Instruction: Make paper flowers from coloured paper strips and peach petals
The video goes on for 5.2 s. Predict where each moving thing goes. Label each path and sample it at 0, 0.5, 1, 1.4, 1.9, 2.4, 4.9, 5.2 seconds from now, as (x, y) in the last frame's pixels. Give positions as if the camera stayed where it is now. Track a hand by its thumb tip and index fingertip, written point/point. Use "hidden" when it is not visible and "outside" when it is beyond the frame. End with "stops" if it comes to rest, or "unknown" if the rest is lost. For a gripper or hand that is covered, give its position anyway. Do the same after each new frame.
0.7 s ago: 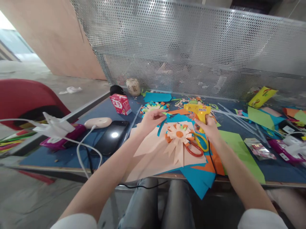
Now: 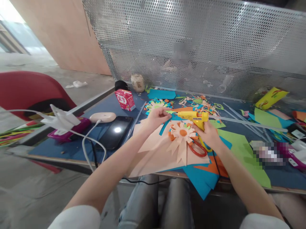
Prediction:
peach paper flower with orange and blue loops: (183, 134) (183, 134) (183, 134) (183, 134) (183, 134) (183, 133) (189, 126) (200, 131)
yellow hot glue gun: (196, 117) (195, 118) (196, 117) (204, 113) (195, 121) stops
blue paper strip: (164, 127) (164, 127) (164, 126) (164, 125) (163, 122) (163, 123) hidden (178, 144)
left hand: (172, 117)/(172, 111) (172, 117)/(172, 111) (172, 116)/(172, 110) (171, 116)/(171, 110) (169, 116)/(171, 110) (167, 116)/(168, 111) (181, 140)/(194, 127) (162, 126)/(167, 99)
right hand: (193, 125)/(194, 120) (192, 125)/(193, 119) (194, 125)/(194, 119) (201, 117)/(201, 124) (196, 124)/(198, 126) (192, 125)/(195, 126) unknown

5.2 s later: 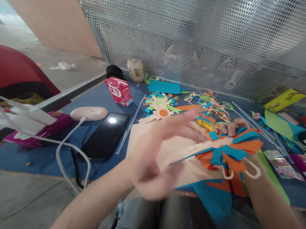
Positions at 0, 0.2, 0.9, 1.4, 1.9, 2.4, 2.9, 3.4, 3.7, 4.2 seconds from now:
peach paper flower with orange and blue loops: (225, 148) (231, 134) (223, 125) (223, 125) (221, 125) (217, 127) (216, 126) (216, 126) (227, 139) (234, 164)
blue paper strip: (189, 157) (193, 151) (189, 136) (189, 136) (188, 131) (184, 122) (182, 128) (183, 116) (185, 129) (188, 193)
left hand: (189, 160)/(211, 115) (184, 129)/(191, 110) (201, 133)/(202, 128) (205, 142)/(207, 133) (195, 133)/(204, 126) (201, 130)/(198, 135) (204, 140)/(198, 128) (202, 137)/(194, 130) (203, 146)/(207, 134) (207, 174)/(225, 188)
right hand: (240, 128)/(232, 125) (234, 128)/(234, 121) (225, 127)/(229, 119) (226, 126)/(229, 120) (225, 127)/(229, 124) (221, 128)/(226, 121) (220, 126)/(226, 120) (220, 128)/(228, 121) (233, 133)/(236, 130) (258, 152)/(238, 148)

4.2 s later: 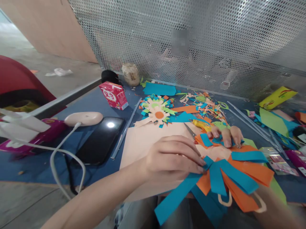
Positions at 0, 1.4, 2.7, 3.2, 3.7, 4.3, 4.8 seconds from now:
peach paper flower with orange and blue loops: (225, 162) (204, 130) (194, 127) (195, 128) (201, 135) (213, 164) (209, 156)
blue paper strip: (181, 193) (178, 118) (167, 115) (168, 114) (165, 122) (166, 173) (166, 155)
left hand: (197, 173)/(212, 185) (192, 134)/(191, 136) (188, 126)/(181, 125) (188, 125)/(182, 121) (189, 136)/(191, 133) (192, 163)/(204, 158) (195, 160)/(188, 118)
right hand: (248, 149)/(231, 146) (208, 137)/(212, 129) (202, 132)/(207, 123) (202, 132)/(207, 125) (212, 139)/(216, 135) (228, 158)/(228, 156) (221, 153)/(224, 151)

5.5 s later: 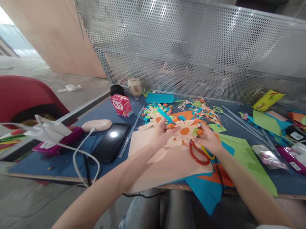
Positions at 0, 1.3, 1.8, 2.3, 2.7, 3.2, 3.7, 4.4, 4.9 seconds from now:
peach paper flower with orange and blue loops: (185, 131) (193, 142) (167, 110) (169, 112) (169, 112) (172, 115) stops
yellow hot glue gun: hidden hidden (199, 129) (201, 130) (212, 115) (201, 118) stops
blue paper strip: (165, 116) (207, 177) (187, 116) (191, 121) (191, 122) stops
left hand: (183, 129)/(174, 112) (189, 146)/(187, 140) (168, 115)/(162, 115) (169, 117)/(165, 116) (169, 116)/(164, 116) (172, 120)/(168, 119) (172, 119)/(168, 120) (171, 119)/(168, 119) (172, 119)/(168, 117)
right hand: (191, 139)/(192, 127) (199, 142)/(195, 126) (201, 134)/(201, 132) (203, 134)/(208, 138) (206, 120)/(211, 121) (201, 128)/(206, 123) (200, 129)/(202, 124) (202, 128)/(202, 122) (200, 128)/(204, 121)

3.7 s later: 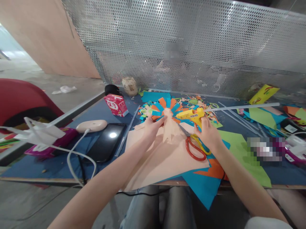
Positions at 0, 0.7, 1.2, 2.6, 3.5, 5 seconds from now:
peach paper flower with orange and blue loops: (167, 113) (167, 113) (166, 112) (190, 122) (190, 133) (192, 138)
blue paper strip: (186, 122) (186, 122) (187, 121) (174, 103) (179, 129) (179, 137)
left hand: (167, 117)/(164, 118) (166, 116)/(163, 117) (167, 116)/(163, 115) (156, 111)/(155, 109) (175, 139)/(179, 129) (174, 138)/(182, 130)
right hand: (196, 125)/(197, 120) (197, 125)/(197, 118) (196, 125)/(200, 117) (194, 126)/(195, 125) (197, 135)/(195, 131) (198, 136)/(194, 134)

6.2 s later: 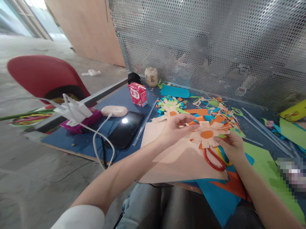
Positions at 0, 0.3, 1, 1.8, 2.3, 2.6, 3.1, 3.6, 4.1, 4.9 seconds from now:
peach paper flower with orange and blue loops: (207, 134) (211, 136) (219, 153) (215, 149) (216, 149) (217, 150) (216, 149) (221, 134) (215, 130) (189, 106)
blue paper strip: hidden hidden (202, 155) (199, 147) (201, 145) (202, 148) (201, 148) (205, 134) (203, 130) hidden
left hand: (200, 127)/(195, 121) (202, 137)/(202, 129) (205, 154)/(210, 153) (201, 148)/(205, 144) (202, 149)/(210, 140) (202, 154)/(211, 143) (200, 152)/(212, 143) (199, 126)/(195, 127) (205, 133)/(198, 128) (184, 111)/(175, 111)
right hand: (213, 137)/(215, 135) (218, 139)/(216, 137) (229, 149)/(221, 144) (228, 149)/(218, 143) (226, 149)/(220, 143) (229, 149)/(221, 143) (228, 148)/(221, 142) (232, 139)/(226, 139) (223, 135)/(219, 133) (210, 147)/(212, 141)

